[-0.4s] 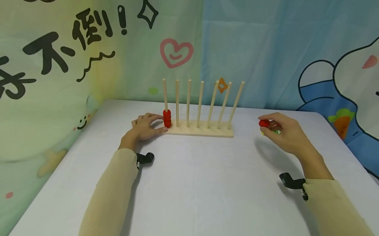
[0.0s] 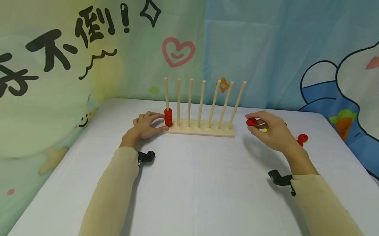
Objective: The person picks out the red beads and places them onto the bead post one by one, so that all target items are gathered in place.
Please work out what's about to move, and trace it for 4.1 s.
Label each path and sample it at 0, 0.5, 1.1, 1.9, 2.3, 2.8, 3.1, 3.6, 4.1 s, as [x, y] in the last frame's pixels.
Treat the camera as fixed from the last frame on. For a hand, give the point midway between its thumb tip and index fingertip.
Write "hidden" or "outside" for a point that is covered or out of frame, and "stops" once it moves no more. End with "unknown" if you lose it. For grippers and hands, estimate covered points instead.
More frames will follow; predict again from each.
red wooden bead: [252, 122] [240, 122] [227, 120] [208, 120] [203, 119] [195, 117] [189, 115] [179, 111] [168, 99]
right hand: [251, 123] [240, 124] [228, 122] [210, 122] [204, 121] [197, 119] [191, 117] [180, 113] [171, 100]

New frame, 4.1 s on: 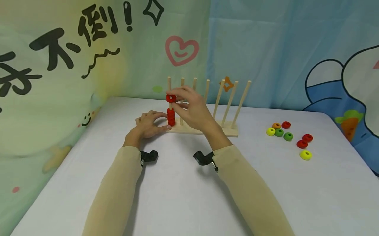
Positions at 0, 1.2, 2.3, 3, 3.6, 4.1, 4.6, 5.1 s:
red wooden bead: [171, 98] [169, 77] [171, 107] stops
right hand: [174, 100] [172, 78] [185, 97] [212, 111] [241, 109] [261, 115] [276, 118] [288, 122]

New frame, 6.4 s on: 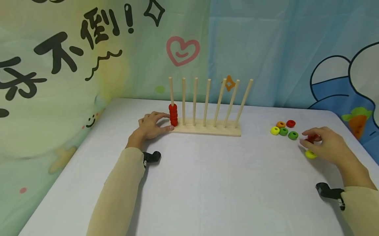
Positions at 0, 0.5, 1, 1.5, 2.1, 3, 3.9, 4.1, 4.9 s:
red wooden bead: [309, 141] [306, 144] [307, 137] [299, 130] [286, 125] [262, 117] [245, 115] [242, 114] [229, 111]
right hand: [302, 138] [302, 143] [303, 136] [297, 130] [282, 126] [261, 119] [242, 116] [239, 116] [229, 113]

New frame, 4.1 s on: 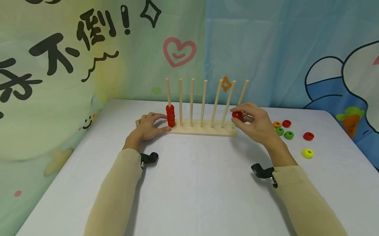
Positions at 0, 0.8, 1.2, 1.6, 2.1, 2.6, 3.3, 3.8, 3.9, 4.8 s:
red wooden bead: [237, 115] [226, 111] [215, 111] [206, 110] [194, 108] [191, 102] [180, 99] [172, 92] [171, 89] [168, 78]
right hand: [235, 117] [225, 113] [216, 113] [206, 112] [195, 110] [191, 104] [180, 100] [173, 94] [172, 91] [169, 79]

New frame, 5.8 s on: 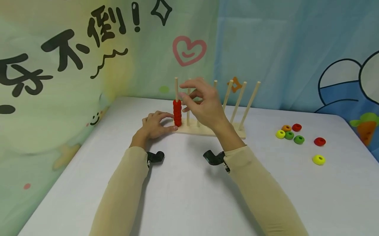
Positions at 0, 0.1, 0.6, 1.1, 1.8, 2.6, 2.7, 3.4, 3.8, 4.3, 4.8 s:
right hand: [186, 94] [188, 97] [201, 111] [217, 117] [235, 123] [263, 121] [269, 121] [285, 126] [295, 125] [308, 125] [309, 132]

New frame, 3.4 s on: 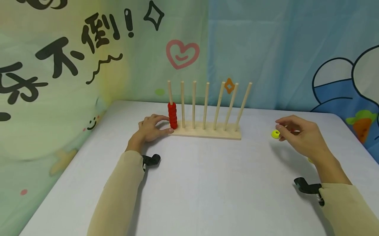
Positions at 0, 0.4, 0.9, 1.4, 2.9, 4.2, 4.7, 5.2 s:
red wooden bead: [314, 140] [314, 140] [314, 140] [314, 140] [315, 139] [297, 127] [283, 120] [268, 120]
right hand: [279, 125] [289, 125] [302, 125] [304, 131] [312, 137] [293, 124] [280, 121] [267, 120]

